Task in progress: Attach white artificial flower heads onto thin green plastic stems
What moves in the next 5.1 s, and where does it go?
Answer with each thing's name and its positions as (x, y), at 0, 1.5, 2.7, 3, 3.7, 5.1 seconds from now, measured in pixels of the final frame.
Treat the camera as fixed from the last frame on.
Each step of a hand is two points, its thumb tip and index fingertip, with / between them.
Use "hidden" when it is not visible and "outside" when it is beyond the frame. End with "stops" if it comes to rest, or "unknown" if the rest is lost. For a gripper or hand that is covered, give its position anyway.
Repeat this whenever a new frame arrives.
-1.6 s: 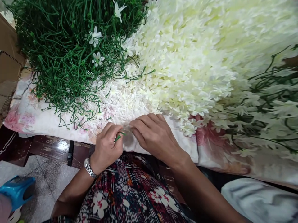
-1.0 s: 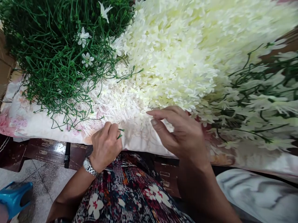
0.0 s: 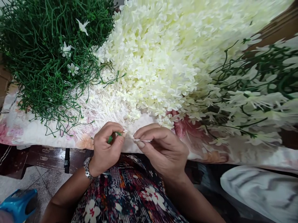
thin green plastic stem: (114, 137) (108, 140) (113, 149) (113, 147) (113, 146) (109, 148)
white artificial flower head: (125, 132) (121, 139) (124, 141) (123, 140) (121, 138) (121, 142)
thin white plastic stamen: (142, 141) (125, 142) hidden hidden hidden (125, 145)
left hand: (123, 134)/(125, 136) (120, 141)/(118, 139) (119, 146)/(123, 150) (119, 144)/(120, 152) (118, 143)/(117, 152) (118, 145)/(123, 148)
right hand: (140, 142)/(142, 140) (127, 145)/(122, 142) (130, 145)/(126, 145) (127, 142)/(125, 143) (124, 140)/(123, 141) (130, 149)/(124, 143)

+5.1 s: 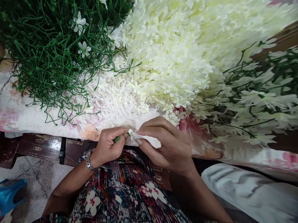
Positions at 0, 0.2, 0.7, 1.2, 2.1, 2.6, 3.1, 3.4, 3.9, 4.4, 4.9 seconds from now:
thin green plastic stem: (117, 139) (118, 139) (119, 140) (118, 139) (121, 132) (126, 135) (128, 134) (125, 140) (115, 139) (104, 135) (98, 134)
white artificial flower head: (131, 133) (132, 132) (131, 133) (134, 137) (128, 148) (134, 150) (137, 151) (131, 153) (121, 161) (101, 156) (94, 156)
white artificial flower head: hidden hidden hidden hidden hidden (155, 110) (145, 120) (139, 126) (132, 131) (120, 133) (116, 131)
thin white plastic stamen: (137, 136) (137, 133) hidden hidden (130, 154) (136, 156) (140, 158) (134, 159) (121, 170) (97, 162) (90, 161)
left hand: (126, 136)/(132, 140) (126, 135)/(131, 139) (124, 138)/(127, 144) (125, 139)/(131, 125) (128, 124)/(132, 123) (132, 126)/(137, 126) (135, 126)/(139, 127) (127, 128)/(137, 127) (128, 133)/(130, 130) (122, 135)/(120, 134) (115, 132)/(115, 130)
right hand: (141, 140)/(138, 134) (139, 137)/(138, 132) (137, 136)/(132, 135) (139, 137)/(134, 137) (150, 111)/(146, 111) (162, 114)/(159, 114) (156, 124)/(153, 123) (160, 121)/(156, 112) (138, 134)/(134, 133) (127, 139)/(121, 135) (134, 121)/(130, 117)

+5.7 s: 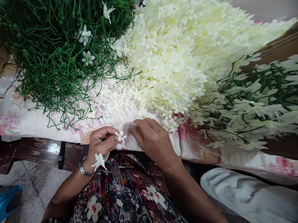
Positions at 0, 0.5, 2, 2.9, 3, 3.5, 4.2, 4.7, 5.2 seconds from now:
thin green plastic stem: (103, 140) (101, 141) (102, 144) (115, 142) (119, 142) (123, 139) (122, 138) (123, 137) (123, 135)
white artificial flower head: (100, 161) (97, 163) (102, 171) (123, 160) (128, 164) (132, 161) (123, 159) (126, 156) (127, 155)
white artificial flower head: (121, 137) (121, 138) (121, 140) (128, 148) (125, 148) (127, 139) (128, 139) (127, 138) (126, 136)
thin white plastic stamen: (95, 167) (93, 167) (97, 176) hidden hidden hidden hidden hidden hidden
thin white plastic stamen: hidden (145, 133) (127, 142) (132, 150) hidden hidden hidden hidden hidden
left hand: (121, 138)/(119, 136) (119, 140)/(120, 136) (120, 141)/(122, 139) (126, 138)/(126, 130) (128, 142)/(129, 132) (123, 138)/(126, 140) (122, 140)/(126, 140) (123, 137)/(127, 142) (122, 137)/(125, 141)
right hand: (136, 129)/(134, 127) (143, 137)/(142, 136) (126, 147)/(124, 137) (134, 147)/(131, 149) (131, 148)/(125, 150) (134, 141)/(130, 140) (132, 141)/(129, 140) (130, 138)/(128, 139) (129, 137)/(128, 138)

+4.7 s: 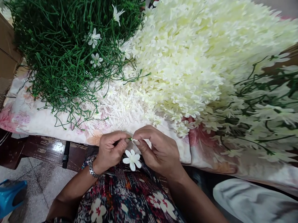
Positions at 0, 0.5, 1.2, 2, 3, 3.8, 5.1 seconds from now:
white artificial flower head: (132, 159) (133, 158) (134, 155) (133, 160) (136, 161) (141, 162) (133, 156)
white artificial flower head: (134, 141) (133, 138) (130, 138) (131, 140) (131, 142) (135, 139) (138, 134)
left hand: (130, 140)/(134, 144) (129, 139)/(132, 144) (128, 139)/(130, 142) (127, 140)/(131, 141) (128, 140)/(131, 144) (131, 137)/(136, 140) (134, 134)/(137, 139)
right hand: (137, 141)/(135, 142) (135, 140)/(135, 140) (133, 139)/(132, 140) (138, 140)/(134, 138) (136, 143)/(131, 141) (140, 140)/(136, 137) (144, 140)/(142, 135)

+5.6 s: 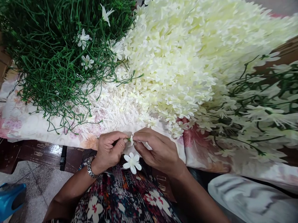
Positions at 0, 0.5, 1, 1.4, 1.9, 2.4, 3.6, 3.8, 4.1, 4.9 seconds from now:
white artificial flower head: (132, 162) (133, 161) (134, 163) (138, 162) (133, 165) (134, 166) (138, 167) stops
left hand: (128, 140)/(132, 143) (126, 139)/(128, 144) (126, 139)/(127, 147) (126, 139)/(129, 145) (128, 140)/(130, 144) (126, 140)/(129, 145) (125, 141)/(129, 148) (125, 142)/(129, 148) (125, 141)/(130, 148) (127, 143)/(132, 142)

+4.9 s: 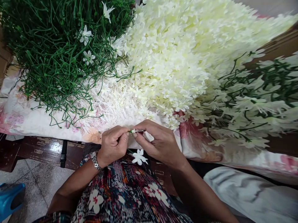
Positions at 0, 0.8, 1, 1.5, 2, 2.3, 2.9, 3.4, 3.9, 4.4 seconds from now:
thin green plastic stem: (129, 132) (130, 133) (129, 133) (127, 134) (125, 140) (125, 140) (118, 154) (131, 149) (129, 149) (129, 145)
white artificial flower head: (139, 157) (132, 164) (130, 164) (126, 166) (128, 165) (130, 164) (125, 168) (138, 161) (137, 158) (135, 154)
white artificial flower head: (134, 132) (134, 132) (133, 132) (131, 133) (130, 134) (130, 133) (129, 132) (141, 131) (139, 130) (137, 127)
thin white plastic stamen: (140, 131) hidden hidden hidden hidden hidden (136, 132) (149, 130) hidden hidden
left hand: (127, 134)/(132, 133) (127, 133)/(132, 136) (127, 132)/(132, 135) (126, 134)/(129, 138) (125, 134)/(127, 140) (125, 133)/(127, 140) (124, 132)/(129, 135) (134, 132)/(140, 130) (136, 128)/(138, 132) (133, 128)/(136, 131)
right hand: (138, 135)/(134, 131) (139, 133)/(134, 134) (138, 133)/(135, 134) (135, 135)/(134, 137) (135, 135)/(134, 138) (135, 135)/(134, 139) (139, 138)/(135, 126) (146, 132)/(144, 132) (146, 130)/(143, 131) (144, 130)/(140, 130)

